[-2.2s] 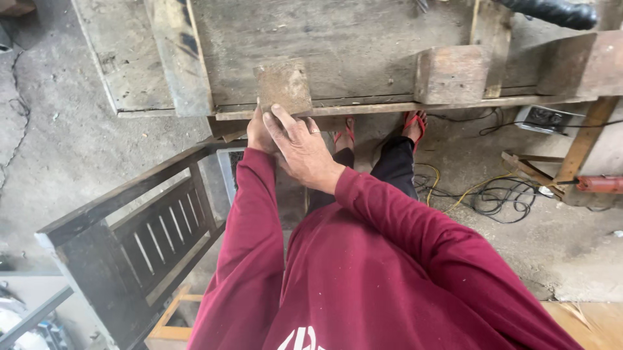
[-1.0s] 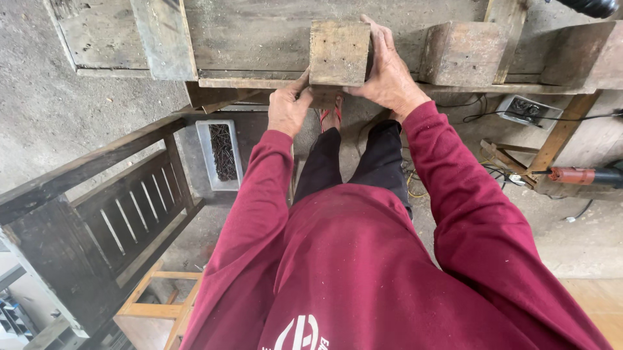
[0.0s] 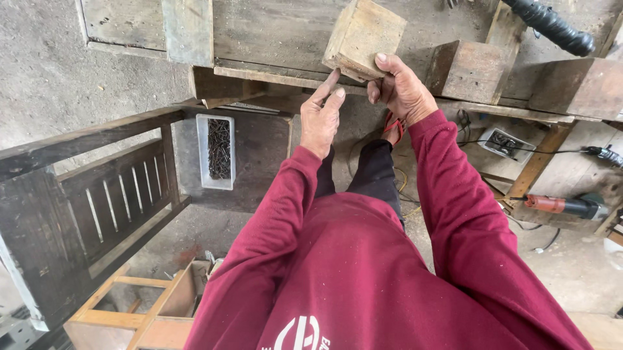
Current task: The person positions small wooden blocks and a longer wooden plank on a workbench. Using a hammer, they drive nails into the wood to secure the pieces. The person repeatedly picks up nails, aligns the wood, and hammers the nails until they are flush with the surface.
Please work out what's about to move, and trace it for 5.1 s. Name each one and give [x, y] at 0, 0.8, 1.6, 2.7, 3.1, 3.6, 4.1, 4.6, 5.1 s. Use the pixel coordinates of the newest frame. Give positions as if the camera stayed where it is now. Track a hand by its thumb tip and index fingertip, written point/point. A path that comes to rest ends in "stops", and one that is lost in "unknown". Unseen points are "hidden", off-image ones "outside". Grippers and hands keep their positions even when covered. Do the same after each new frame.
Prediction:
small wooden block: [364, 41] [355, 57] [347, 62] [347, 62] [347, 62] [347, 62] hidden hidden hidden
long wooden plank with orange stains: hidden hidden hidden outside outside outside [507, 75] [542, 73] [554, 81]
left hand: [342, 93]/[338, 73] [330, 95]/[322, 71] [374, 123]/[383, 127] outside outside outside/[610, 43] [427, 85]/[426, 110] [552, 105]/[547, 110] [595, 142]/outside
right hand: [381, 55]/[367, 64] [356, 93]/[383, 29] [381, 164]/[389, 133] outside outside outside [512, 117]/[521, 72] [555, 147]/[585, 126] [590, 140]/outside

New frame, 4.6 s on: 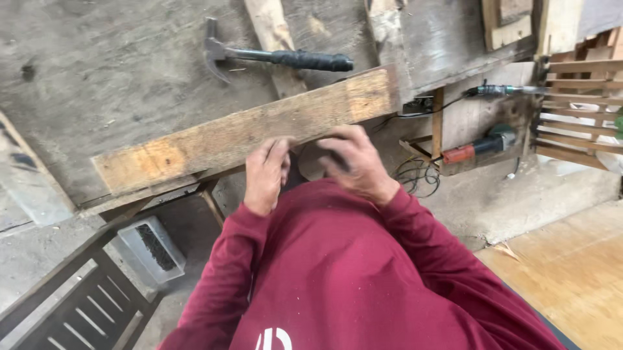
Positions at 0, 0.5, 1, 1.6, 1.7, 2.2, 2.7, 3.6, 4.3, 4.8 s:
long wooden plank with orange stains: [251, 131] [275, 121] [294, 115] [291, 116] [289, 118] [273, 121] [269, 128] stops
left hand: [286, 142]/[295, 141] [382, 121]/[364, 62] [387, 115]/[372, 57] [388, 114]/[367, 62] [385, 114]/[367, 62] [386, 104]/[353, 57] [250, 162]/[259, 165] [226, 165]/[237, 171] [354, 125]/[359, 116] [362, 129]/[362, 130]
right hand: [326, 160]/[325, 140] [384, 117]/[402, 53] [382, 118]/[396, 54] [378, 110]/[394, 54] [377, 111]/[393, 54] [380, 120]/[395, 58] [395, 101]/[399, 93] [395, 99]/[397, 93] [394, 147]/[392, 139] [399, 144]/[396, 134]

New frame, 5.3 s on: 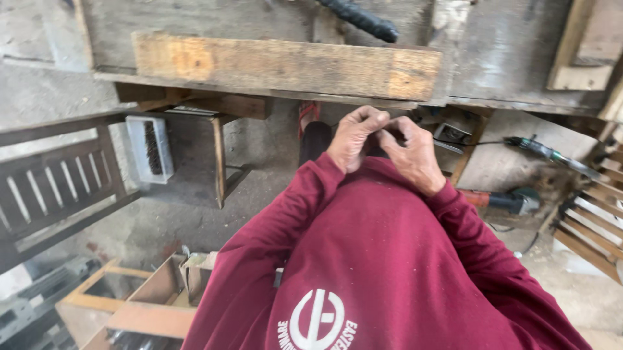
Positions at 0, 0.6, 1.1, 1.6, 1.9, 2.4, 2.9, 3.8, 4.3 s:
claw hammer with black taped handle: [341, 8] [341, 8] [341, 8] outside outside [434, 146] [431, 178] [434, 173] [435, 165]
single nail: [362, 122] [324, 119] [353, 78] [384, 33] [384, 38] [401, 49] [433, 80] [438, 88] [437, 92]
left hand: [381, 115]/[376, 119] [314, 111]/[322, 116] [338, 63]/[341, 71] [380, 42]/[379, 40] [382, 46]/[381, 41] [399, 56]/[398, 52] [429, 61]/[432, 62] [437, 94]/[443, 86] [434, 93]/[440, 89]
right hand: [381, 133]/[384, 128] [327, 122]/[331, 116] [356, 50]/[355, 37] [352, 27]/[360, 0] [377, 4]/outside [405, 166]/[413, 167] [401, 195]/[405, 196] [413, 195]/[413, 190] [412, 187]/[409, 192]

